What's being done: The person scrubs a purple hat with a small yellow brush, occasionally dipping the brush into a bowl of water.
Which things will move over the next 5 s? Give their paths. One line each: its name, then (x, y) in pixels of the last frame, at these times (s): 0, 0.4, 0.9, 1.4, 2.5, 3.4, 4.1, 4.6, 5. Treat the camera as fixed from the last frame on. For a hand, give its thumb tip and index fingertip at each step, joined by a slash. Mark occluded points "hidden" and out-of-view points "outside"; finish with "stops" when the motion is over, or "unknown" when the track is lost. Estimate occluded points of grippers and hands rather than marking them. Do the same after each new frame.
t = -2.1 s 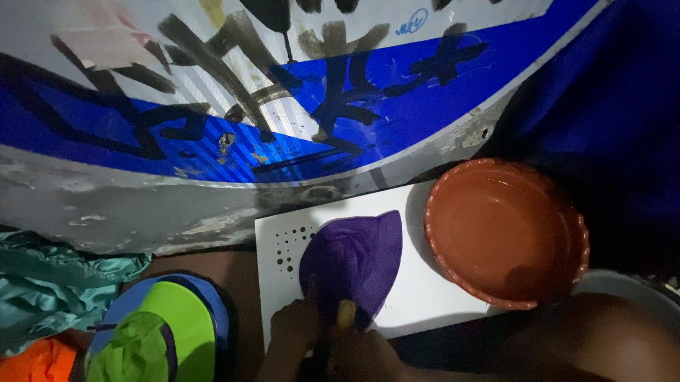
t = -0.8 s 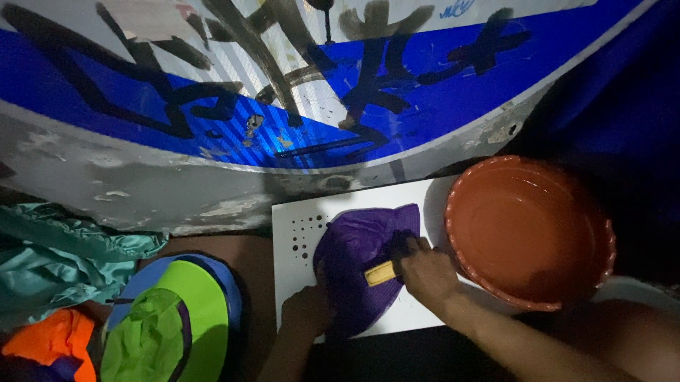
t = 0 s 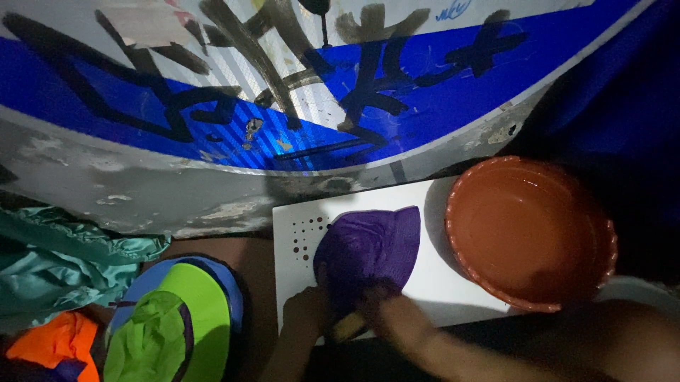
small yellow scrub brush: (354, 323) (390, 276) (393, 265) (398, 258) (408, 233) (345, 287) (418, 232) (509, 198) (485, 201)
left hand: (332, 304)/(321, 267) (330, 303)/(322, 264) (332, 304)/(323, 286) (333, 309)/(323, 271) (334, 312)/(324, 271) (331, 335)/(321, 326) (331, 297)/(318, 282) (361, 276)/(354, 253) (381, 275)/(362, 247)
right hand: (366, 309)/(366, 304) (393, 269)/(390, 262) (414, 269)/(407, 264) (406, 290)/(413, 260) (413, 260)/(415, 223) (336, 274)/(345, 277) (440, 248)/(433, 237) (521, 224)/(508, 204) (505, 216)/(495, 212)

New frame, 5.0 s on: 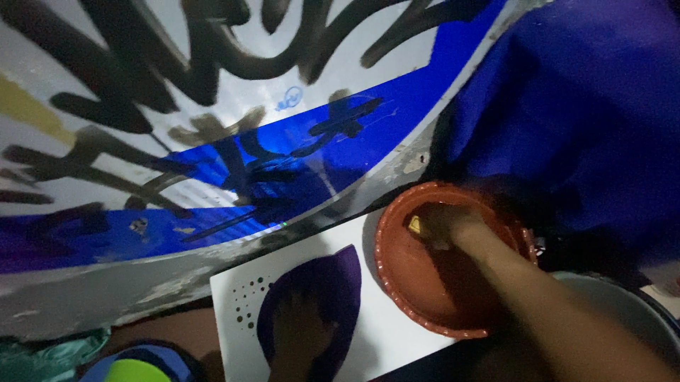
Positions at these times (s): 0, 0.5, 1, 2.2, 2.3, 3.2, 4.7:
small yellow scrub brush: (420, 225) (434, 225) (430, 228) (427, 215) (428, 211) (296, 270) (298, 346)
left hand: (334, 322)/(311, 296) (335, 319)/(309, 295) (326, 329)/(301, 296) (295, 342)/(274, 318) (290, 340)/(271, 323) (296, 347)/(267, 327) (286, 355)/(263, 327)
right hand: (439, 237)/(432, 233) (445, 240)/(456, 243) (452, 243)/(440, 229) (442, 224)/(429, 224) (419, 216)/(429, 209) (308, 279)/(295, 258) (318, 356)/(307, 333)

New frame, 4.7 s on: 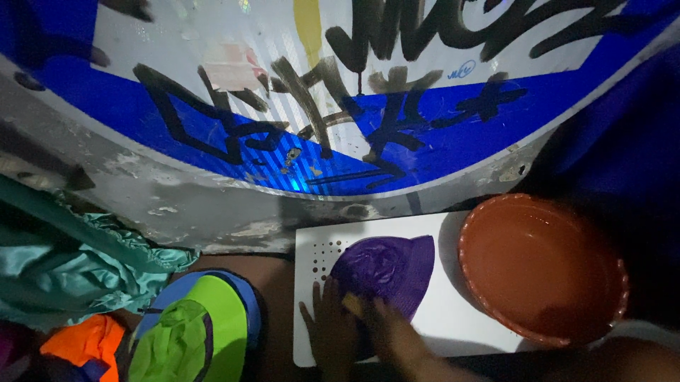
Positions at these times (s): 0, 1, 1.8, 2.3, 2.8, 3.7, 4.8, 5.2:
small yellow scrub brush: (357, 308) (361, 313) (370, 311) (356, 279) (368, 246) (388, 287) (409, 251) (369, 303)
left hand: (346, 311)/(333, 280) (344, 307)/(330, 280) (341, 306)/(330, 281) (341, 306)/(325, 283) (337, 304)/(329, 295) (335, 303)/(330, 301) (335, 307)/(329, 300) (334, 310)/(331, 300)
right hand: (373, 322)/(367, 299) (383, 335)/(372, 306) (396, 329)/(376, 298) (378, 292)/(360, 271) (382, 265)/(370, 241) (407, 308)/(384, 285) (419, 278)/(414, 247) (384, 322)/(372, 293)

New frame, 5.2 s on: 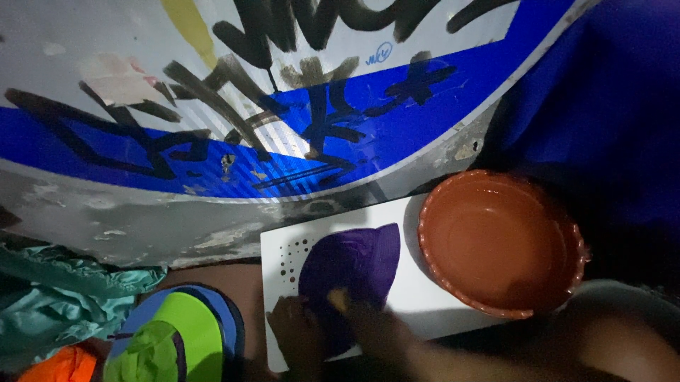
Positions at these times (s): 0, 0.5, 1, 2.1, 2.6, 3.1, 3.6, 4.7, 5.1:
small yellow scrub brush: (342, 302) (337, 317) (343, 323) (390, 234) (355, 320) (358, 304) (383, 243) (366, 300) (382, 234)
right hand: (359, 320)/(345, 292) (357, 340)/(339, 304) (338, 307)/(345, 313) (392, 255)/(389, 226) (349, 308)/(358, 317) (362, 285)/(370, 297) (391, 260)/(381, 233) (365, 285)/(361, 297) (389, 252)/(387, 226)

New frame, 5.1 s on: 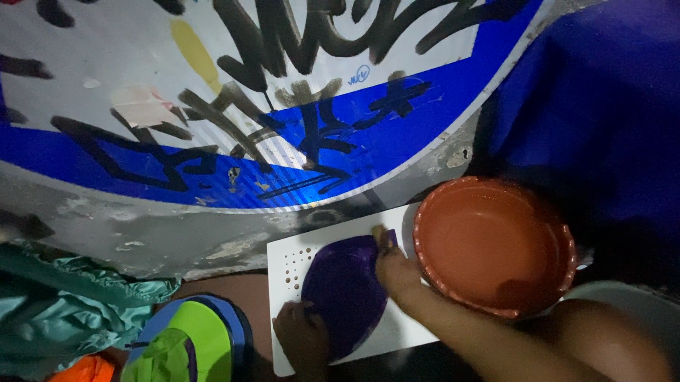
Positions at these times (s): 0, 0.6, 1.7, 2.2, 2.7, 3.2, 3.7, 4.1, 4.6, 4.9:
small yellow scrub brush: (382, 240) (360, 286) (363, 271) (360, 299) (342, 321) (359, 293) (382, 241) (369, 273) (367, 311) (383, 273)
right hand: (389, 257)/(387, 232) (368, 294)/(357, 282) (380, 292)/(371, 266) (383, 301)/(375, 297) (367, 342)/(344, 304) (383, 311)/(362, 278) (394, 264)/(389, 227) (381, 294)/(371, 262) (374, 302)/(368, 296) (384, 275)/(378, 263)

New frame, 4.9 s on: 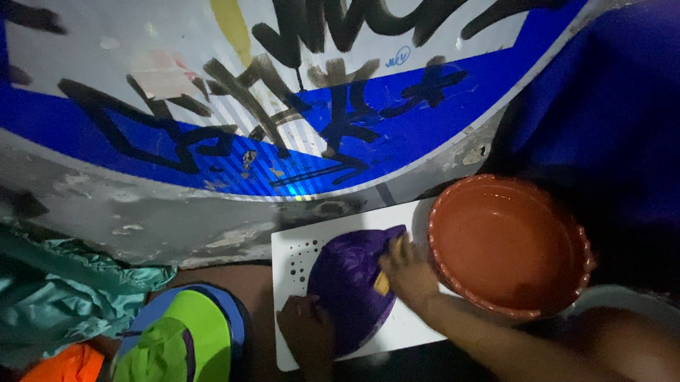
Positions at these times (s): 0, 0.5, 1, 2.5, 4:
small yellow scrub brush: (389, 270) (375, 279) (363, 318) (357, 322) (391, 246)
right hand: (390, 272)/(384, 259) (372, 300)/(367, 289) (361, 328)/(361, 309) (363, 315)/(361, 308) (385, 256)/(383, 246)

